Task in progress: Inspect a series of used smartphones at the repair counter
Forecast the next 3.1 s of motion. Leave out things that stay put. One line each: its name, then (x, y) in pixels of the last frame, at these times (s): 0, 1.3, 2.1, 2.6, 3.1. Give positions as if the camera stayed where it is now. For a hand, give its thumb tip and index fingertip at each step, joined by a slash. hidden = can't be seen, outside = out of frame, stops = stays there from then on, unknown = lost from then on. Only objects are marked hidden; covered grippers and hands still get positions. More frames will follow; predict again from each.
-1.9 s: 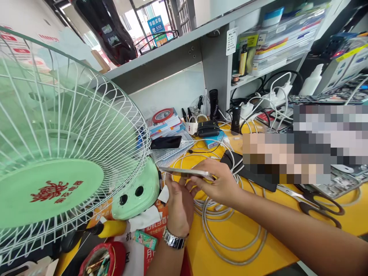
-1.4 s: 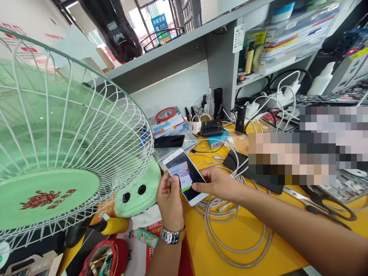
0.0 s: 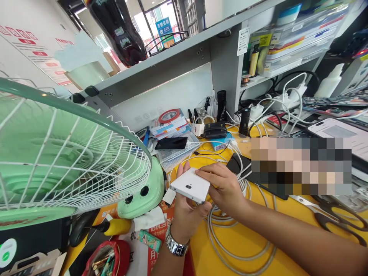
white smartphone: (190, 186) (188, 187) (184, 186) (192, 249) outside
left hand: (207, 198)/(188, 169) (174, 179)/(189, 173) (178, 180)/(189, 174) (181, 232)/(191, 230) outside/(59, 262)
right hand: (204, 178)/(194, 174) (201, 182)/(193, 174) (203, 178)/(196, 168) (208, 170)/(201, 166) (207, 175)/(200, 175)

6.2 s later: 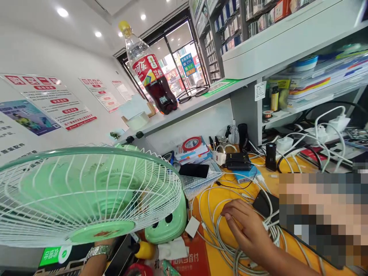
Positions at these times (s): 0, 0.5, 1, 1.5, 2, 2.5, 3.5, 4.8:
dark blue smartphone: hidden outside outside (215, 209) (209, 207) (211, 211) (212, 214) (212, 214)
right hand: (227, 215)/(223, 220) (229, 214)/(225, 217) (230, 212)/(225, 215) (228, 198)/(221, 192) (221, 222)/(213, 205) (220, 227)/(226, 233) (221, 218)/(235, 231) (221, 216)/(233, 230)

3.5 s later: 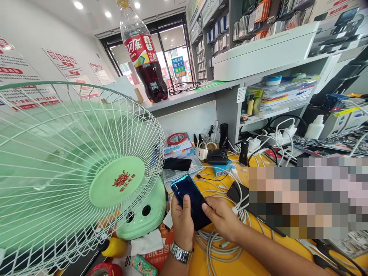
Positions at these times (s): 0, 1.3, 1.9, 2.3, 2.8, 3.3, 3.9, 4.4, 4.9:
dark blue smartphone: (191, 202) (192, 202) (204, 207) (204, 209) (204, 211) (208, 202) (203, 196) (195, 194) (197, 194)
left hand: (187, 194)/(185, 187) (185, 193)/(184, 185) (199, 199)/(197, 190) (199, 199)/(195, 190) (197, 199)/(195, 191) (196, 201)/(199, 195) (210, 209)/(196, 187) (199, 201)/(195, 187) (187, 196)/(196, 188)
right hand: (200, 204)/(212, 215) (200, 203)/(210, 215) (204, 193)/(207, 207) (206, 194)/(209, 211) (206, 194)/(209, 210) (212, 186)/(214, 202) (209, 188)/(213, 204) (206, 197)/(197, 199) (209, 193)/(205, 177)

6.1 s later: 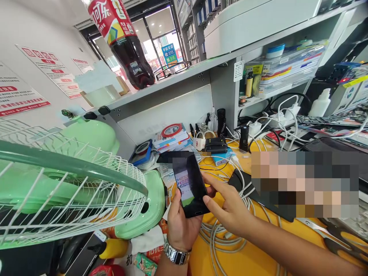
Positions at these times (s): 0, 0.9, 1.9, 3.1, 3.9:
dark blue smartphone: (191, 186) (191, 186) (192, 186) (190, 194) (195, 200)
left hand: (180, 187)/(192, 179) (180, 189)/(186, 177) (181, 189)/(188, 177) (188, 188)/(186, 179) (192, 192)/(197, 181)
right hand: (206, 196)/(199, 173) (201, 208)/(200, 172) (203, 209)/(199, 172) (205, 201)/(198, 178) (331, 224)/(326, 220)

